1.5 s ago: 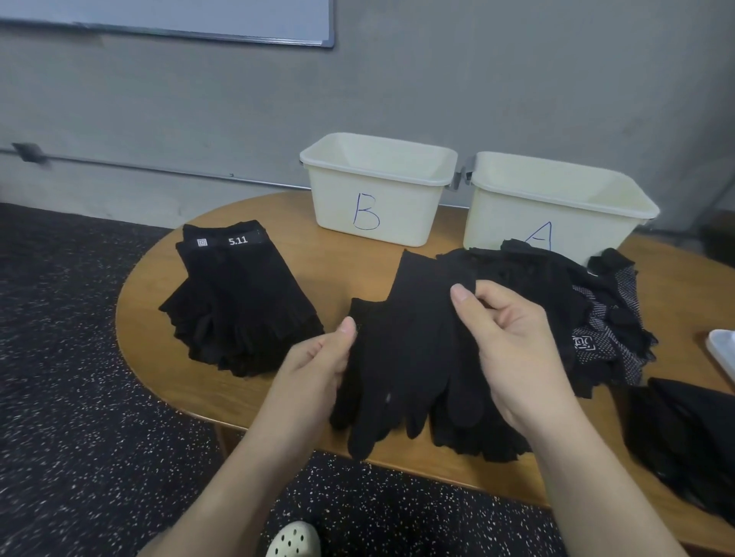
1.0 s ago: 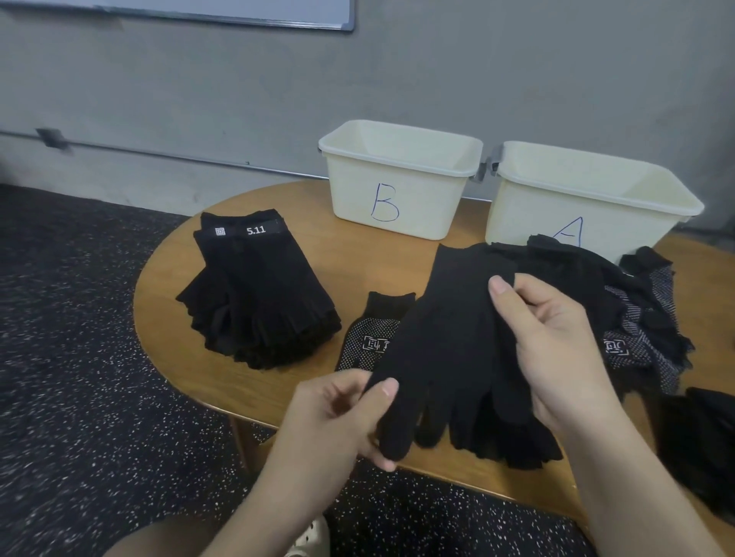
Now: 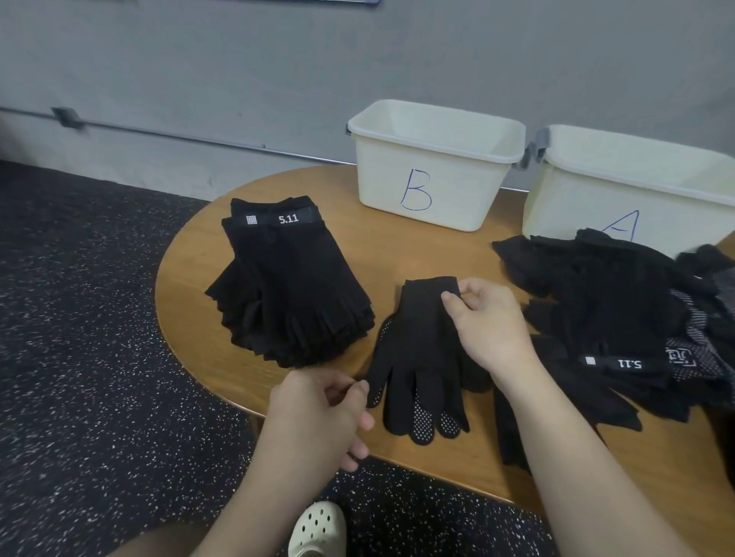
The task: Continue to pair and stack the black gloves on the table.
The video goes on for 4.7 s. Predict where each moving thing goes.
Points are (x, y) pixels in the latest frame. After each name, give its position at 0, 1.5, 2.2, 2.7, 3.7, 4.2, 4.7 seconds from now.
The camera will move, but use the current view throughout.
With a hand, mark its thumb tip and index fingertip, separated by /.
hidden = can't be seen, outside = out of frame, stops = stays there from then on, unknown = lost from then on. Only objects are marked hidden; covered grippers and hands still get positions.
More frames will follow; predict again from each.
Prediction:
black full-finger glove with dotted palm: (425, 350) (419, 353) (426, 348) (432, 352) (455, 381) (434, 399) (429, 408)
left hand: (361, 377)/(364, 389) (365, 380)/(358, 401) (391, 392)/(405, 371) (400, 392)/(403, 369) (454, 347)/(457, 305) (438, 326)/(441, 305) (439, 323)/(439, 316)
right hand: (445, 290)/(441, 305) (417, 411)/(422, 375) (434, 401)/(431, 393) (452, 427)/(446, 408) (467, 415)/(462, 396) (444, 417)/(446, 368) (448, 444)/(433, 389)

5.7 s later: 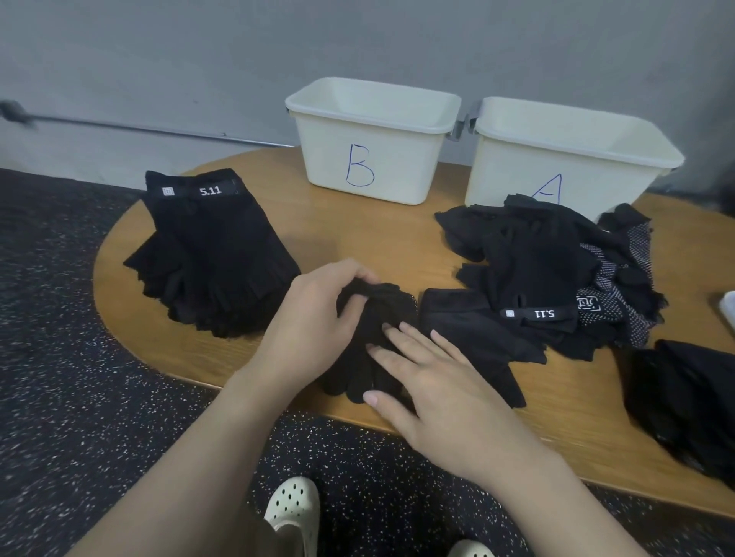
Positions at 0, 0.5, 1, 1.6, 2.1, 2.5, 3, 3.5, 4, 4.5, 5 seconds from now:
black full-finger glove with dotted palm: (362, 356) (374, 356) (374, 358) (360, 354) (366, 373) (377, 344) (515, 357) outside outside outside outside
black full-finger glove with dotted palm: (379, 306) (378, 321) (373, 325) (364, 325) (369, 334) (380, 302) (535, 305) outside outside outside outside
left hand: (357, 292)/(374, 280) (364, 341)/(366, 317) (360, 331)/(367, 299) (347, 336)/(335, 287) (353, 334)/(353, 317) (363, 295)/(364, 289) (496, 307)/(511, 293) (708, 334)/(732, 331) (710, 361)/outside (687, 355)/(690, 349) outside
right hand: (368, 384)/(364, 333) (398, 375)/(390, 324) (386, 325)/(380, 289) (375, 337)/(395, 290) (367, 337)/(382, 322) (393, 297)/(404, 302) (542, 339)/(536, 312) outside outside outside outside

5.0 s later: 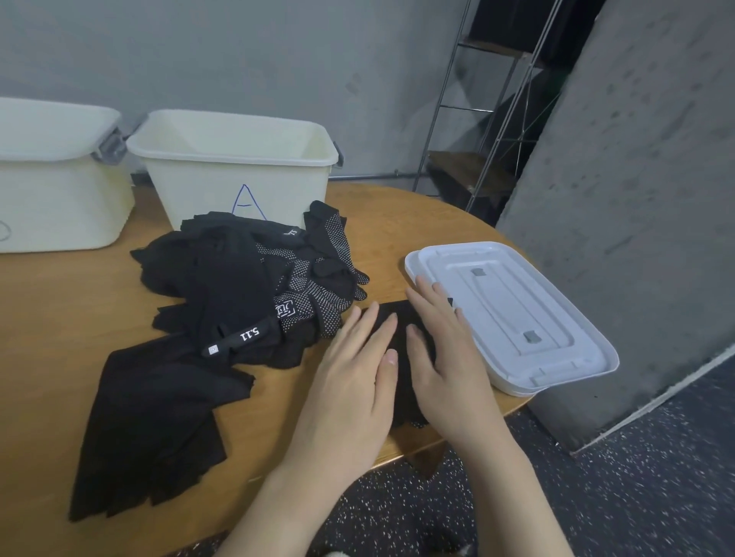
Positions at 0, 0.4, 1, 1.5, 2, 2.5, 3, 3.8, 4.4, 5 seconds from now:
black fingerless glove: (155, 419) (155, 419) (155, 419) (168, 418) (119, 446) (67, 458) outside stops
black fingerless 5.11 glove: (227, 292) (227, 292) (227, 292) (229, 296) (229, 291) (185, 277) (71, 339) (47, 398) outside (75, 444)
left hand: (389, 347)/(392, 307) (358, 375)/(359, 315) (142, 385)/(145, 327) (160, 376)/(153, 319) (122, 403)/(120, 342) (92, 405)/(87, 343) outside outside outside outside/(21, 402)
right hand: (411, 326)/(406, 284) (415, 332)/(405, 301) (223, 350)/(241, 309) (231, 342)/(245, 321) (241, 347)/(245, 338) (212, 277)/(193, 277) (167, 276)/(133, 285) (64, 303)/(60, 291) outside (89, 389)/(127, 409)

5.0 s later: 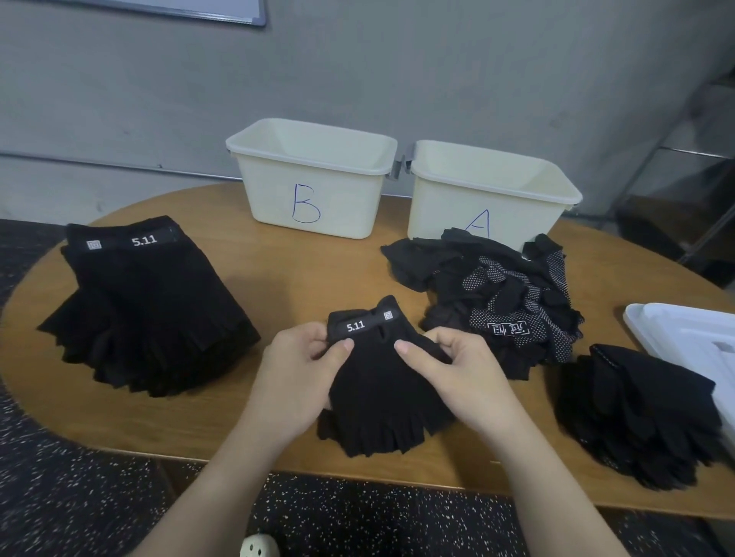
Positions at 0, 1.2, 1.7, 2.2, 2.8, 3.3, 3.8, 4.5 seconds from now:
black fingerless 5.11 glove: (382, 379) (371, 384) (387, 379) (372, 374) (299, 314) (310, 302) (308, 292) (298, 291)
plain black glove: (477, 339) (477, 339) (477, 339) (477, 339) (477, 339) (477, 339) (477, 339) (489, 326)
left hand: (346, 337)/(356, 338) (344, 331)/(328, 325) (389, 374)/(375, 315) (400, 408)/(393, 353) (325, 333)/(310, 300) (337, 316)/(321, 286) (353, 319)/(346, 283) (450, 336)/(454, 296)
right hand: (398, 344)/(412, 366) (393, 354)/(412, 361) (396, 356)/(411, 366) (397, 353)/(408, 359) (350, 325)/(355, 306) (357, 322)/(356, 307) (431, 339)/(429, 328) (486, 350)/(490, 321)

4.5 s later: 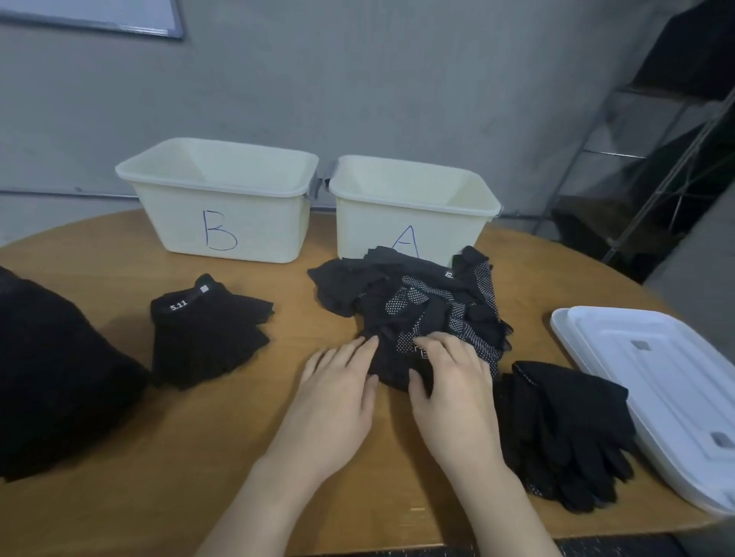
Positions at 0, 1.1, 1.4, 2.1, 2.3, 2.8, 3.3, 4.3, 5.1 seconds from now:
plain black glove: (396, 362) (349, 406) (302, 431) (297, 437) (302, 431) (305, 435) (312, 440) (244, 442) (203, 454)
black dotted glove with white logo: (434, 333) (434, 333) (434, 333) (434, 333) (434, 333) (434, 333) (434, 333) (442, 334) (395, 346)
left hand: (372, 368)/(375, 322) (291, 388)/(293, 390) (250, 435)/(255, 429) (304, 424)/(316, 375) (278, 417)/(316, 379) (301, 417)/(304, 404) (322, 440)/(338, 416) (320, 402)/(315, 350) (400, 388)/(357, 314)
right hand: (413, 376)/(416, 344) (425, 360)/(421, 352) (341, 405)/(355, 382) (328, 422)/(351, 423) (349, 415)/(362, 425) (407, 367)/(404, 342) (425, 375)/(406, 352) (436, 337)/(438, 335) (415, 325)/(408, 330)

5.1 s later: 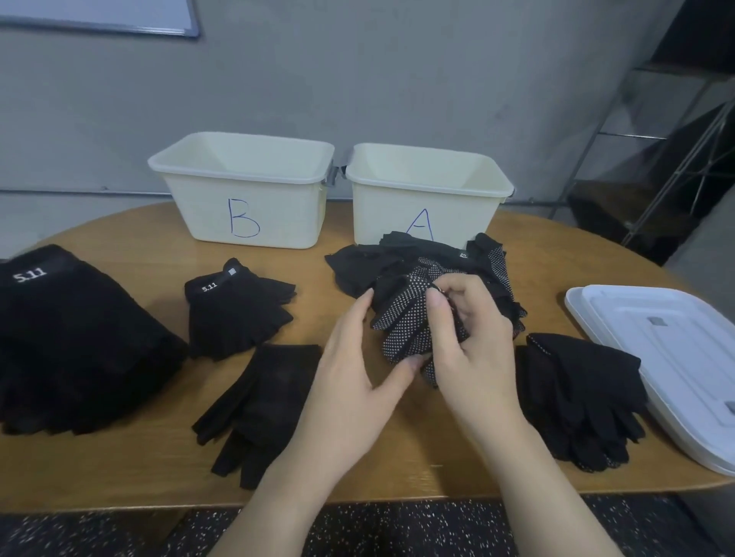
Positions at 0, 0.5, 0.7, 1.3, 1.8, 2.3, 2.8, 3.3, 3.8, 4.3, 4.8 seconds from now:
black dotted glove with white logo: (413, 316) (368, 333) (354, 328) (359, 369) (387, 368) (399, 393) (378, 404) (396, 448) (391, 399) (387, 402) (396, 395)
left hand: (419, 353)/(377, 287) (363, 329)/(366, 316) (324, 315)/(345, 310) (343, 337)/(351, 351) (367, 353)/(379, 366) (353, 351)/(358, 355) (353, 341)/(354, 325) (360, 400)/(365, 411) (342, 357)/(347, 355) (385, 393)/(385, 342) (425, 404)/(409, 338)
right hand: (433, 294)/(426, 300) (380, 363)/(381, 338) (390, 336)/(382, 325) (396, 339)/(381, 327) (419, 342)/(400, 325) (443, 358)/(415, 328) (383, 367)/(394, 384) (424, 395)/(456, 418) (396, 345)/(406, 347) (413, 365)/(420, 361) (446, 326)/(453, 304)

